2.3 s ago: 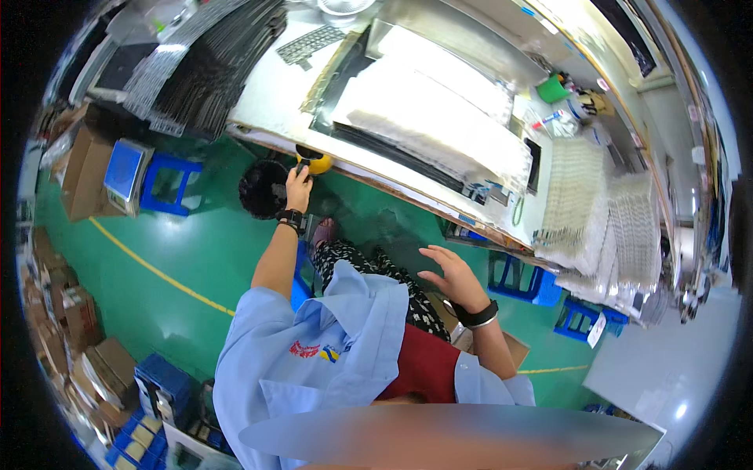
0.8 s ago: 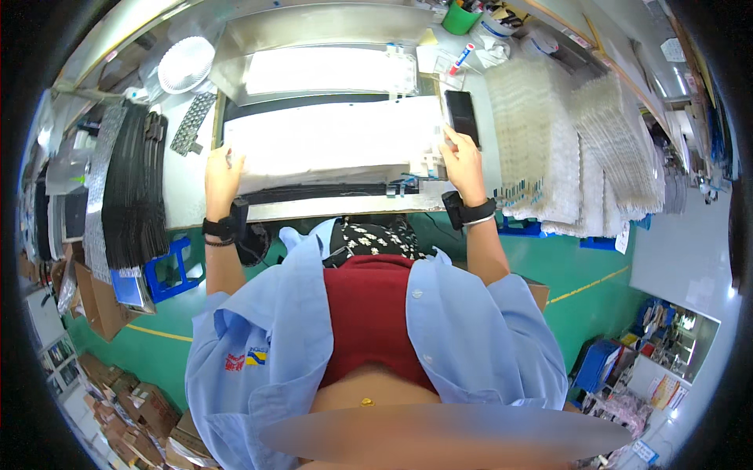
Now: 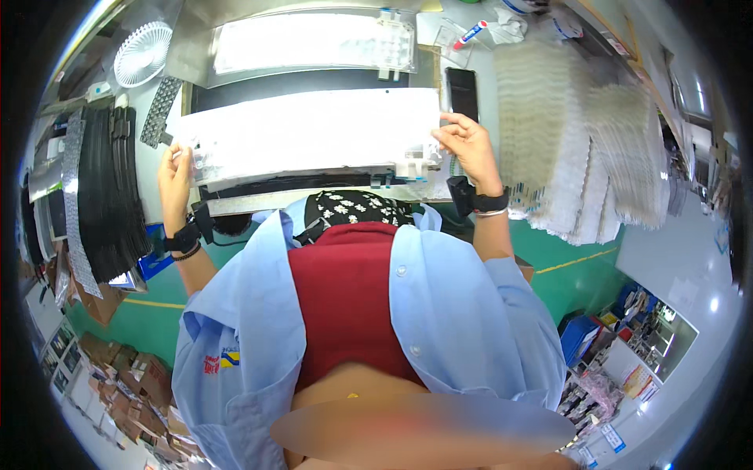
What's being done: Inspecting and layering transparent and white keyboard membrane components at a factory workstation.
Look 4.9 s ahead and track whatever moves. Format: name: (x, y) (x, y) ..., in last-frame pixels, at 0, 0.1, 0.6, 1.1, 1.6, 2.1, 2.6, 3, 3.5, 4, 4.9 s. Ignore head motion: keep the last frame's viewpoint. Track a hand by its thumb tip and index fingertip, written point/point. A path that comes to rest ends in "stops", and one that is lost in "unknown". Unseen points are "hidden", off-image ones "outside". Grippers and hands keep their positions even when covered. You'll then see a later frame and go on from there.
translucent keyboard membrane sheet: (311, 132) (313, 133) (309, 129) (312, 121) (331, 119) (324, 123) (321, 120) (323, 118) (317, 122) (310, 124) (306, 125)
left hand: (186, 152)/(187, 149) (187, 150)/(186, 146) (179, 149)/(177, 141) (184, 146)/(187, 134) (253, 147)/(250, 142) (333, 143)/(331, 107) (221, 136)/(201, 124) (218, 140)/(215, 127) (193, 138)/(191, 134) (179, 141)/(176, 137) (170, 150)/(167, 144)
right hand: (437, 133)/(436, 119) (443, 135)/(442, 118) (464, 130)/(465, 109) (489, 122)/(489, 107) (461, 130)/(459, 115) (452, 132)/(451, 124) (453, 137)/(454, 118) (464, 133)/(467, 118) (503, 121)/(504, 117) (489, 118)/(487, 114) (467, 121)/(468, 117)

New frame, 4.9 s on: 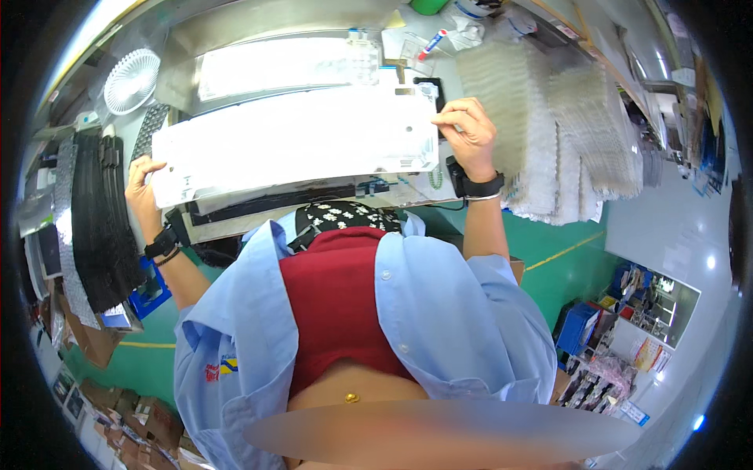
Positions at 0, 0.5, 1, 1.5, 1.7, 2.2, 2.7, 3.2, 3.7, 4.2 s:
translucent keyboard membrane sheet: (294, 139) (289, 142) (295, 146) (293, 153) (293, 151) (304, 151) (301, 148) (297, 58) (292, 68) (293, 67)
left hand: (164, 171)/(160, 165) (171, 169)/(171, 162) (194, 174)/(198, 166) (188, 183)/(191, 179) (180, 186)/(182, 182) (194, 177)/(195, 173) (187, 164)/(186, 157) (202, 74)/(198, 70) (210, 85)/(203, 77) (219, 91)/(203, 73)
right hand: (440, 123)/(440, 119) (442, 121)/(438, 114) (325, 182)/(317, 163) (353, 181)/(352, 169) (425, 127)/(431, 125) (433, 109)/(424, 95) (425, 120)/(422, 115) (395, 75)/(398, 74) (383, 81)/(385, 80) (384, 78)/(387, 75)

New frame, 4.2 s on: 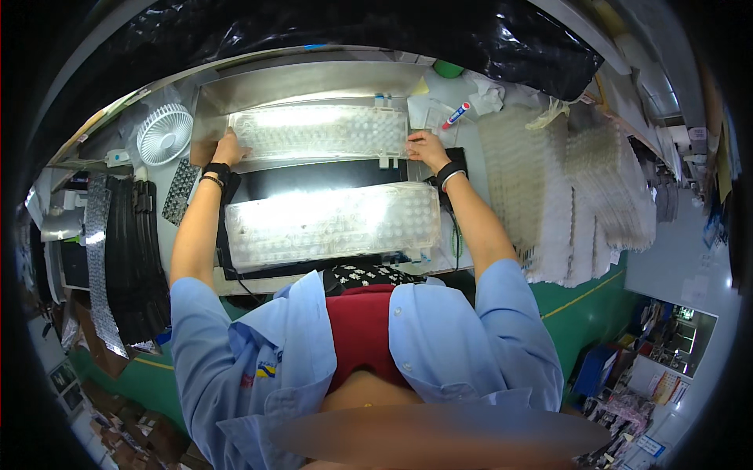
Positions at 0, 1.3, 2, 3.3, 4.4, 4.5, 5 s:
translucent keyboard membrane sheet: (333, 223) (336, 219) (356, 208) (336, 215) (317, 133) stops
left hand: (247, 151)/(230, 130) (231, 232)/(221, 222) (229, 235)/(220, 233) (201, 234)/(199, 236) (213, 183)/(199, 168) (213, 192)/(201, 177) (242, 234)/(226, 219)
right hand: (406, 144)/(408, 140) (446, 214)/(444, 197) (502, 190)/(506, 184) (472, 207)/(473, 205) (396, 133)/(395, 120) (395, 137)/(395, 124) (440, 186)/(447, 177)

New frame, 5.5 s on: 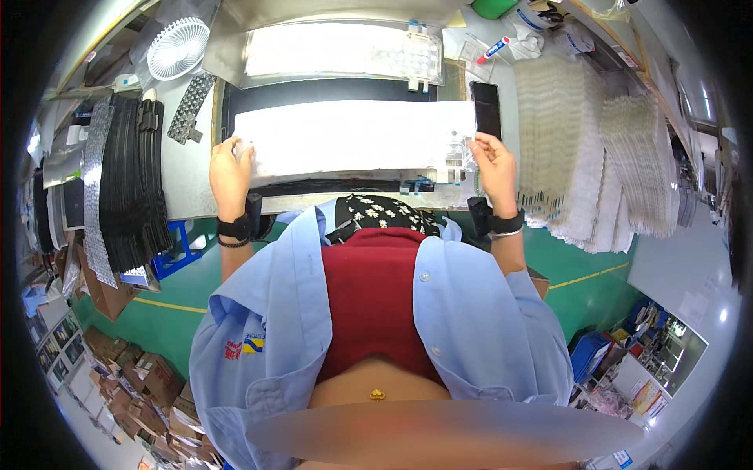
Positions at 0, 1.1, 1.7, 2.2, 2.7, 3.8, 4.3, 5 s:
translucent keyboard membrane sheet: (356, 137) (387, 97) (382, 121) (356, 116) (347, 120) (347, 55) stops
left hand: (249, 147)/(233, 137) (239, 135)/(232, 123) (232, 131)/(228, 135) (207, 127)/(202, 127) (197, 129)/(194, 128) (248, 56)/(252, 37) (252, 62)/(259, 52) (264, 63)/(252, 63)
right hand: (474, 146)/(475, 135) (522, 134)/(527, 120) (537, 135)/(542, 131) (514, 125)/(515, 122) (498, 131)/(502, 127) (438, 68)/(446, 60) (436, 70)/(444, 64) (439, 66)/(440, 72)

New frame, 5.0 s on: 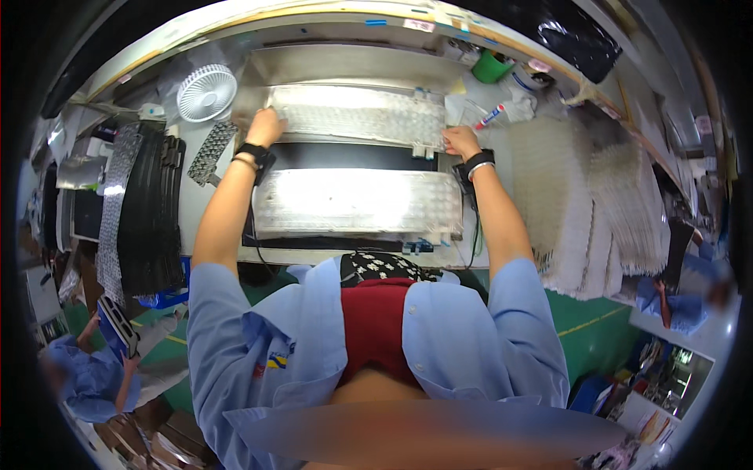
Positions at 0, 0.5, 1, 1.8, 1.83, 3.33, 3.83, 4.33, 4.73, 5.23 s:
translucent keyboard membrane sheet: (358, 202) (358, 202) (358, 202) (358, 202) (358, 202) (376, 181) (365, 183) (363, 187) (358, 193) (357, 112)
left hand: (280, 120)/(268, 118) (279, 114)/(266, 113) (275, 114)/(263, 108) (239, 164)/(232, 152) (238, 177)/(229, 167) (254, 186)/(255, 187) (238, 186)/(237, 184) (227, 186)/(224, 186) (238, 181)/(249, 180) (268, 108)/(270, 94)
right hand: (438, 129)/(439, 135) (434, 127)/(437, 134) (430, 132)/(437, 138) (461, 173)/(465, 167) (461, 179)/(464, 173) (521, 188)/(526, 182) (506, 190)/(508, 183) (495, 190)/(496, 186) (472, 194)/(470, 187) (442, 122)/(443, 115)

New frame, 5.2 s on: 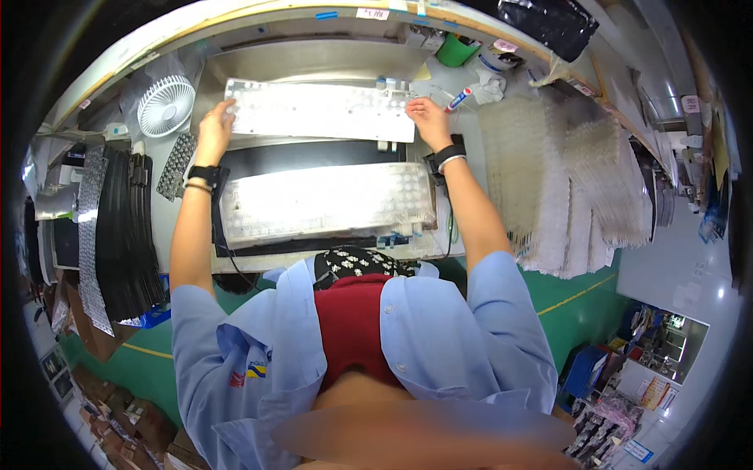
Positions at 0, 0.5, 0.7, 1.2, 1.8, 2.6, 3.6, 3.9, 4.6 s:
translucent keyboard membrane sheet: (327, 201) (327, 201) (327, 201) (323, 199) (311, 182) (337, 161) (327, 185) (323, 186) (320, 184)
left hand: (231, 116)/(231, 101) (231, 121)/(232, 110) (214, 169)/(208, 158) (223, 211)/(213, 208) (179, 198)/(182, 190) (212, 200)/(199, 186) (202, 203)/(196, 203) (190, 205)/(187, 205) (193, 202)/(188, 203)
right hand: (408, 112)/(409, 105) (404, 120)/(403, 110) (424, 156)/(424, 145) (430, 195)/(429, 188) (450, 172)/(443, 154) (483, 161)/(489, 147) (475, 174)/(475, 169) (466, 173)/(465, 170) (450, 183)/(451, 182)

